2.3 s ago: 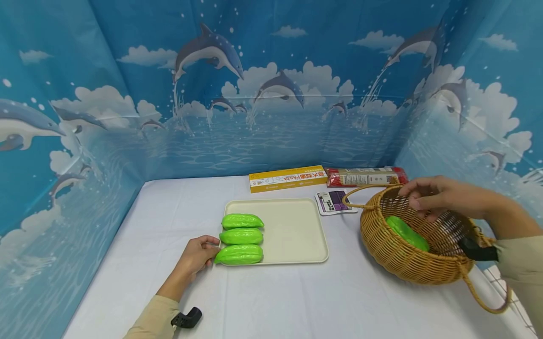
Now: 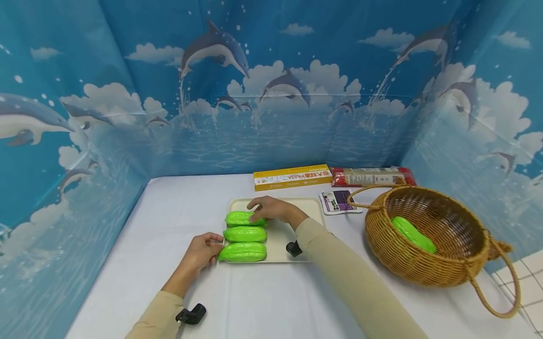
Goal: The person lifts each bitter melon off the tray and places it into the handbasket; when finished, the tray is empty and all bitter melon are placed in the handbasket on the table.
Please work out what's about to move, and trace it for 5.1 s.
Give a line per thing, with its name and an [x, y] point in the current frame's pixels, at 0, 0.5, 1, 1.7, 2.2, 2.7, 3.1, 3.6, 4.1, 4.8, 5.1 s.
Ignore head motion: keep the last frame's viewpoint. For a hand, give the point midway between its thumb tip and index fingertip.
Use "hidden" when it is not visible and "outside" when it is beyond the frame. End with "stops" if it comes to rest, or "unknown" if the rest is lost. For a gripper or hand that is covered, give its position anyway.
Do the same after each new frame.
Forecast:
green bitter melon: [245, 218] [246, 218] [247, 212] [276, 204] [339, 200] [394, 199] [416, 210] [412, 224] [409, 227] [412, 232] [413, 233]
right hand: [257, 214] [258, 215] [258, 209] [289, 200] [352, 195] [409, 193] [428, 202] [424, 213] [421, 216] [419, 229] [422, 227]

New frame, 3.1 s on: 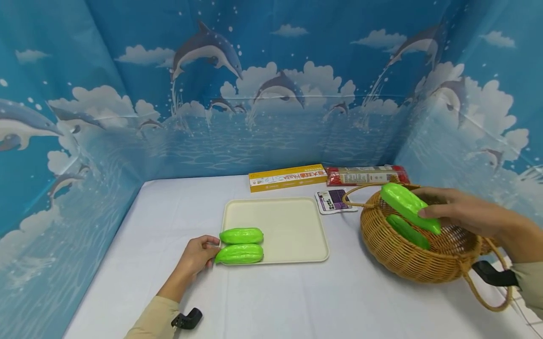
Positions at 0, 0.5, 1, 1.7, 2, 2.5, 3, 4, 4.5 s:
green bitter melon: [410, 208] [406, 222] [404, 225] [407, 230] stops
right hand: [421, 200] [418, 211] [415, 214] [414, 227] [416, 225] [418, 210] [398, 197] [297, 219] [260, 228]

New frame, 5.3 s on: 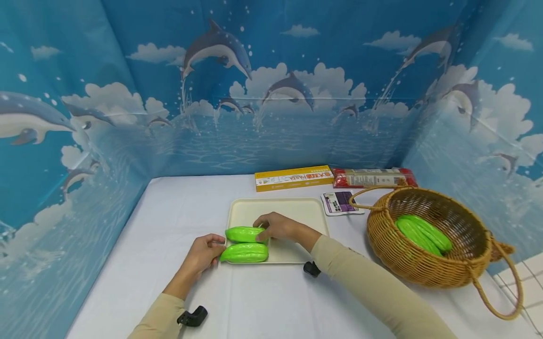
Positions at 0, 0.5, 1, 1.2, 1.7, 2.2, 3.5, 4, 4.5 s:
green bitter melon: [246, 234] [253, 230] [267, 218] [276, 212] [334, 207] [391, 194] [419, 230] stops
right hand: [262, 234] [268, 228] [281, 216] [293, 211] [349, 204] [407, 188] [423, 219] [421, 219] [426, 214]

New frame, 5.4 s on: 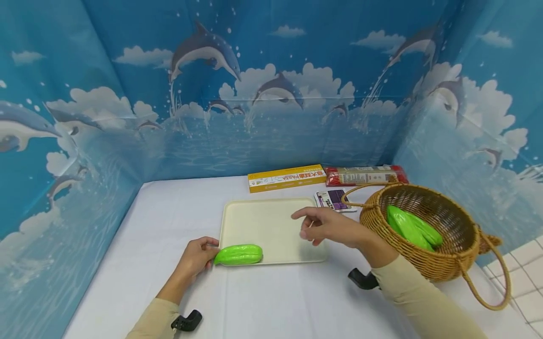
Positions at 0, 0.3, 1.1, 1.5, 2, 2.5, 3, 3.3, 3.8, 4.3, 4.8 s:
green bitter melon: [239, 255] [239, 255] [239, 255] [238, 256] [245, 248] [274, 235] [317, 217] [347, 203] [390, 198] [419, 201] [424, 220]
right hand: [305, 224] [276, 231] [247, 248] [245, 253] [254, 245] [284, 233] [327, 213] [358, 194] [400, 184] [422, 188] [427, 204]

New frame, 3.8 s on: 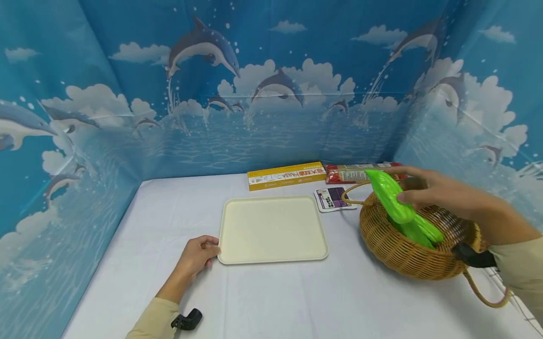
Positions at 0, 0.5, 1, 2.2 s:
green bitter melon: [391, 196] [420, 199] [425, 217] [429, 225]
right hand: [401, 182] [423, 185] [427, 202] [433, 194]

